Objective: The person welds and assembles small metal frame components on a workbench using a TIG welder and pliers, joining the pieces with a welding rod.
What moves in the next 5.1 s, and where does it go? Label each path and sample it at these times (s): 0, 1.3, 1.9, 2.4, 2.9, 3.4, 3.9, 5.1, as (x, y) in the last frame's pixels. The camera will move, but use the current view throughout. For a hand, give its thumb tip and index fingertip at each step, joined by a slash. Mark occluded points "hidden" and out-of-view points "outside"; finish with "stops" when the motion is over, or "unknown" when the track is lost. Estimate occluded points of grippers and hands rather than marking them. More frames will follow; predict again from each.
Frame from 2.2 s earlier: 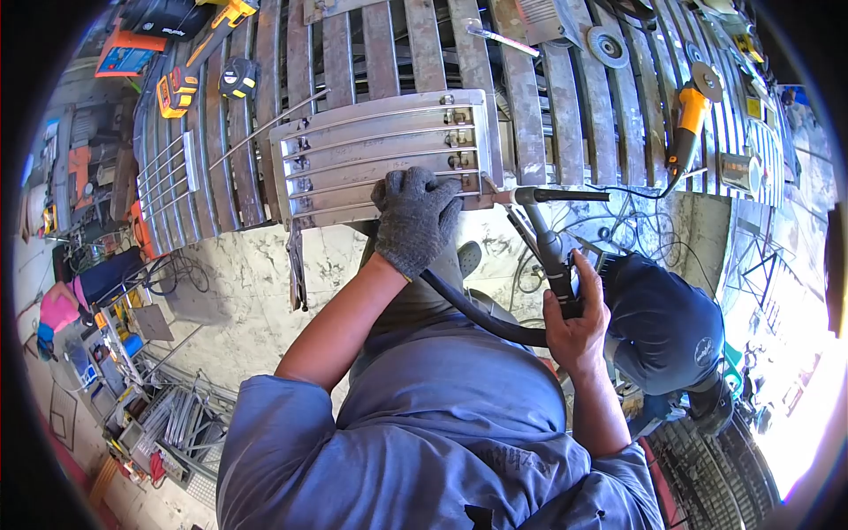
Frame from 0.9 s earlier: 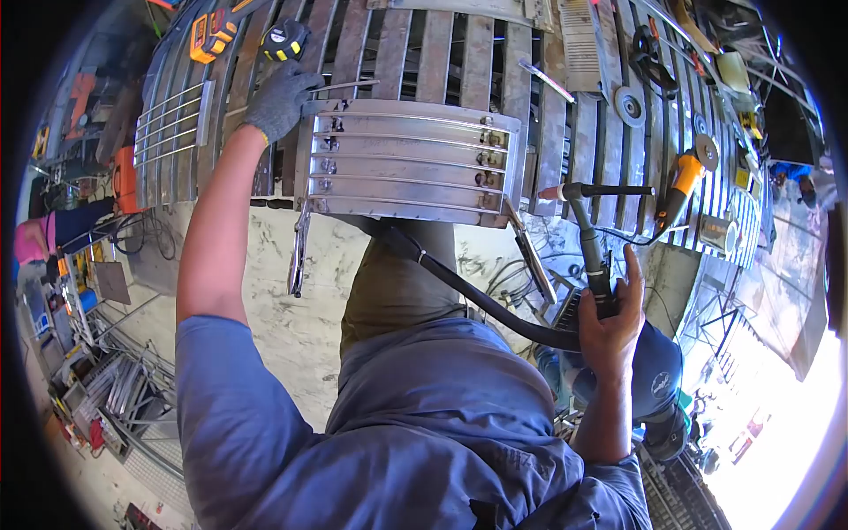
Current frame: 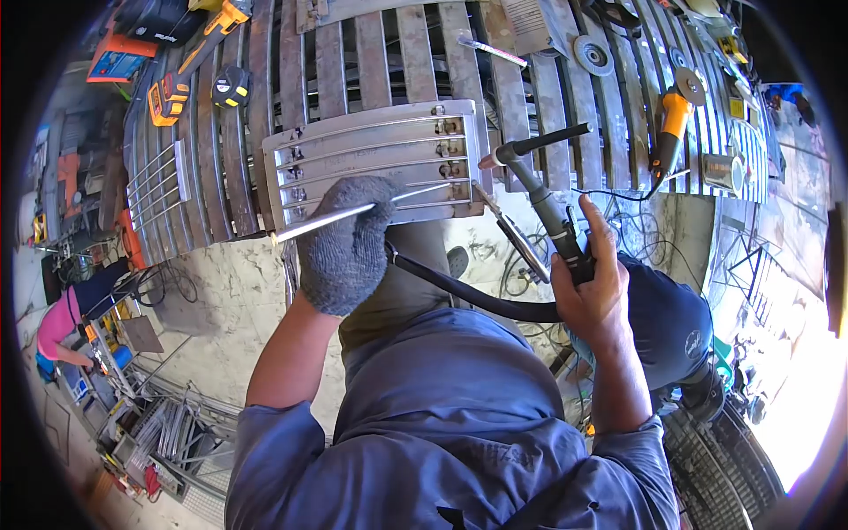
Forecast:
black TIG welding torch: (545, 204) (513, 220) (509, 215) stops
thin steel welding rod: (374, 205) (415, 205) (405, 209) (407, 212) (403, 208) (409, 203) (405, 210) (412, 221)
left hand: (381, 200)/(385, 194) (418, 207)/(426, 200) (408, 212)/(417, 202) (409, 213)/(418, 205) (406, 209)/(416, 199) (413, 206)/(419, 193) (413, 209)/(420, 199) (419, 217)/(427, 210)
right hand: (562, 261)/(588, 196) (529, 261)/(535, 209) (529, 258)/(534, 207) (529, 258)/(534, 206) (530, 258)/(534, 207) (534, 258)/(534, 207) (528, 258)/(532, 206) (525, 258)/(528, 207)

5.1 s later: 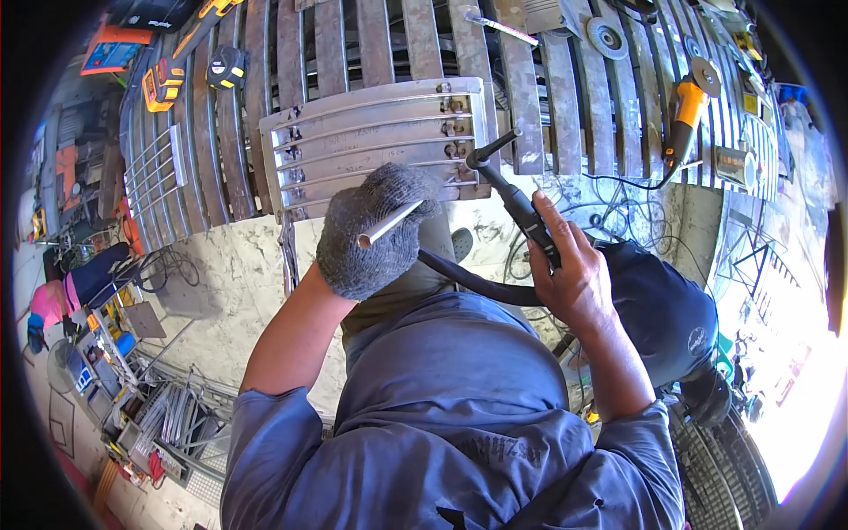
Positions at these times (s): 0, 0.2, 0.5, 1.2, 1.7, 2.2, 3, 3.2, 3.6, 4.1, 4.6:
black TIG welding torch: (513, 199) (516, 200) (520, 198) (520, 196) (522, 198) (521, 195) (524, 197) (533, 198) (550, 212) (574, 222) (555, 209)
thin steel welding rod: (413, 205) (410, 207) (407, 199) (415, 217) (405, 217) (410, 220) (389, 225) (324, 185) (316, 73) (330, 77) (330, 77)
left hand: (422, 200)/(431, 193) (421, 201)/(429, 195) (414, 195)/(429, 181) (414, 210)/(435, 196) (411, 213)/(431, 195) (417, 208)/(427, 203) (402, 213)/(417, 203) (342, 176)/(341, 171) (334, 60)/(337, 61) (417, 145)/(420, 128) (453, 191)/(452, 174)
right hand: (534, 245)/(539, 192) (537, 246)/(541, 193) (538, 245)/(544, 193) (541, 243)/(547, 190) (541, 243)/(549, 191) (542, 242)/(548, 188) (543, 245)/(552, 191) (549, 247)/(568, 190) (555, 271)/(591, 217) (574, 274)/(614, 234) (562, 259)/(596, 213)

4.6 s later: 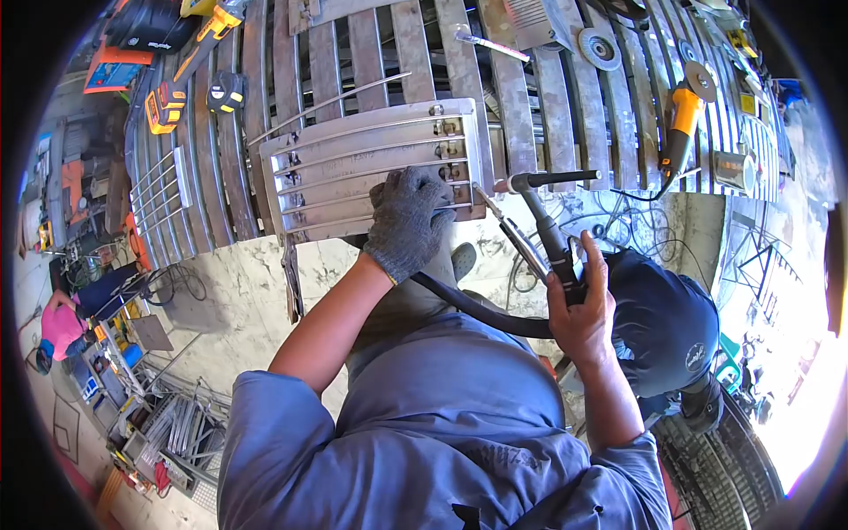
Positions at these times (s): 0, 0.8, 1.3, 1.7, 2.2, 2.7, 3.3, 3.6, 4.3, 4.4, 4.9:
black TIG welding torch: (547, 229) (542, 227) (541, 227) (499, 224) (480, 220) (489, 224) (580, 269) (594, 295) (483, 223) (479, 218) (546, 195)
left hand: (448, 214)/(446, 197) (444, 210)/(451, 198) (450, 213)/(447, 197) (440, 224)/(428, 199) (440, 222)/(427, 198) (433, 212)/(424, 193) (446, 251)/(435, 222) (451, 275)/(444, 246) (433, 222)/(443, 179) (432, 222)/(443, 178) (474, 289)/(456, 209)
right hand: (554, 279)/(588, 232) (550, 276)/(584, 227) (550, 275)/(581, 227) (523, 268)/(527, 217) (514, 265)/(502, 216) (517, 271)/(516, 221) (556, 306)/(585, 256) (576, 314)/(605, 268) (523, 265)/(513, 216) (521, 261)/(510, 214) (548, 261)/(595, 200)

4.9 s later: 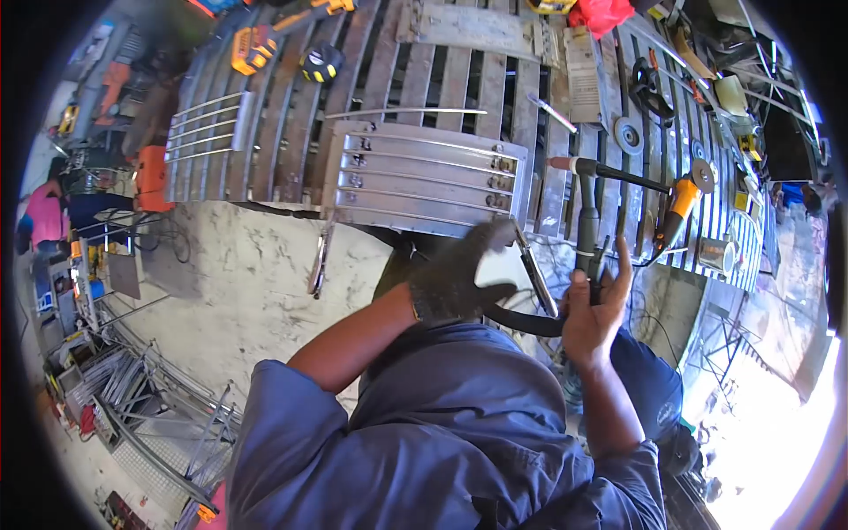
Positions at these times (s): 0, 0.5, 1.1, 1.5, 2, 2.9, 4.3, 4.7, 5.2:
black TIG welding torch: (587, 223) (345, 345) (280, 110) (336, 92) (335, 93) (316, 118) stops
left hand: (509, 291)/(511, 224) (347, 398)/(334, 371) (271, 140)/(261, 131) (327, 113)/(318, 107) (328, 118)/(317, 107) (339, 428)/(336, 423) (209, 440)/(218, 441) (199, 435)/(208, 436) (190, 450)/(199, 452)
right hand: (572, 278)/(612, 240) (538, 337)/(550, 310) (517, 369)/(543, 340) (483, 419)/(517, 402) (468, 431)/(502, 415) (295, 391)/(264, 370) (114, 428)/(113, 431) (107, 450)/(104, 457) (117, 500)/(115, 503)

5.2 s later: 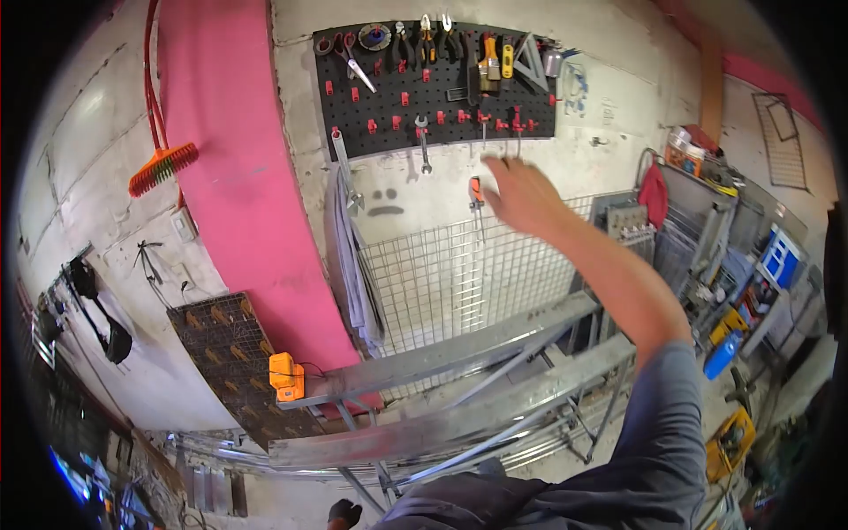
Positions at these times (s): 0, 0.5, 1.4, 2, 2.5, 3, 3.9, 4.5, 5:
yellow and black pliers: (427, 40) (434, 38) (431, 31) (383, 244) outside hidden hidden hidden hidden
left hand: (362, 507)/(351, 504) (392, 484)/(378, 492) (402, 520)/outside outside outside unknown
right hand: (488, 191)/(490, 163) (430, 57)/(432, 51) (427, 41)/(436, 39) (370, 283)/(353, 263) outside unknown

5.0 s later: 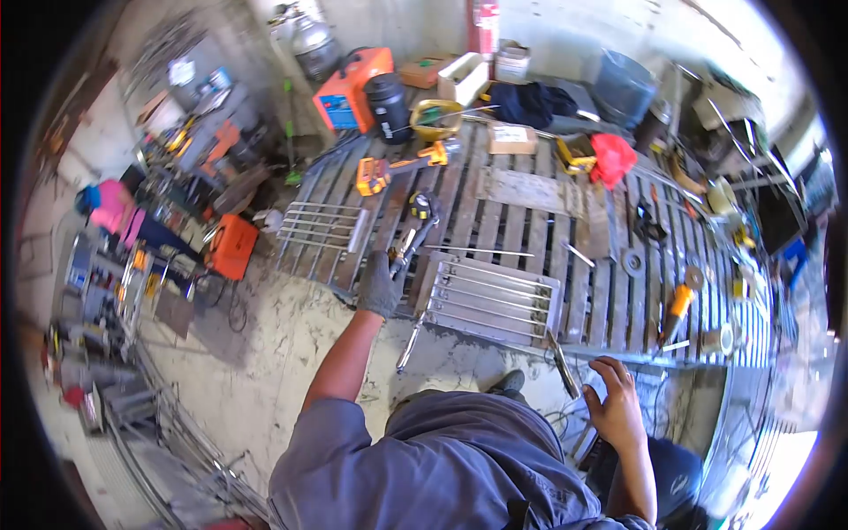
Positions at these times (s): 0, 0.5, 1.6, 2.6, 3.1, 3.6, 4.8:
black TIG welding torch: (413, 242) (411, 343) (632, 450) (585, 342) (588, 341) (575, 337) (608, 350)
yellow and black pliers: (399, 254) (358, 379) (444, 386) (537, 346) (527, 355) (519, 342) (513, 330)
left hand: (400, 268)/(387, 257) (361, 397)/(339, 378) (443, 433)/(450, 411) (514, 360)/(522, 345) (507, 358)/(509, 349) (499, 342)/(505, 333) (495, 331)/(498, 319)
right hand: (587, 392)/(594, 367) (384, 369)/(360, 366) (624, 490)/(589, 497) (549, 350)/(562, 348) (553, 339)/(558, 344) (555, 349)/(567, 348) (602, 367)/(616, 355)

